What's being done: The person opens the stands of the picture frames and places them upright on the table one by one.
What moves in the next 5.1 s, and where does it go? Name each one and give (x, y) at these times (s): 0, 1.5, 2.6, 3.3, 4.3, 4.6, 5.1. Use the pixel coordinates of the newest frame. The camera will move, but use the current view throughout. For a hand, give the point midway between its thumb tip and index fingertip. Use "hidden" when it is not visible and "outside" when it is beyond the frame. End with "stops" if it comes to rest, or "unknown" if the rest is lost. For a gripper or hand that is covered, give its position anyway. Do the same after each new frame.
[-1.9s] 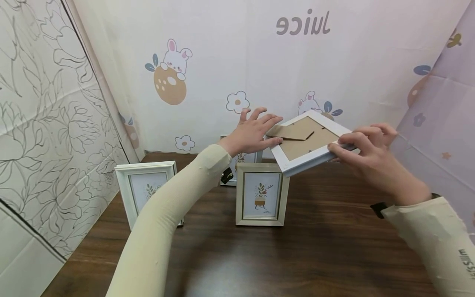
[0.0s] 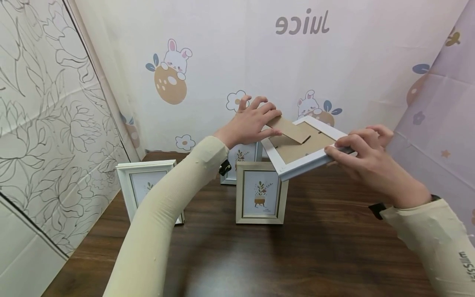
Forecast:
silver-gray picture frame: (304, 146) (323, 141) (334, 151) (335, 170) (329, 200) (324, 207) (320, 207)
left hand: (290, 123) (292, 138) (302, 143) (311, 145) (318, 172) (316, 179) (314, 183)
right hand: (341, 158) (350, 143) (359, 144) (359, 148) (352, 170) (349, 176) (346, 180)

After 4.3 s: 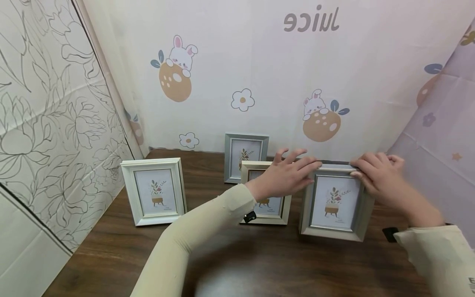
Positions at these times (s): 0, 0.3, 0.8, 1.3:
silver-gray picture frame: (336, 202) (331, 209) (327, 209) (326, 210)
left hand: (326, 174) (323, 180) stops
right hand: (361, 172) (358, 178) (355, 182) (351, 181)

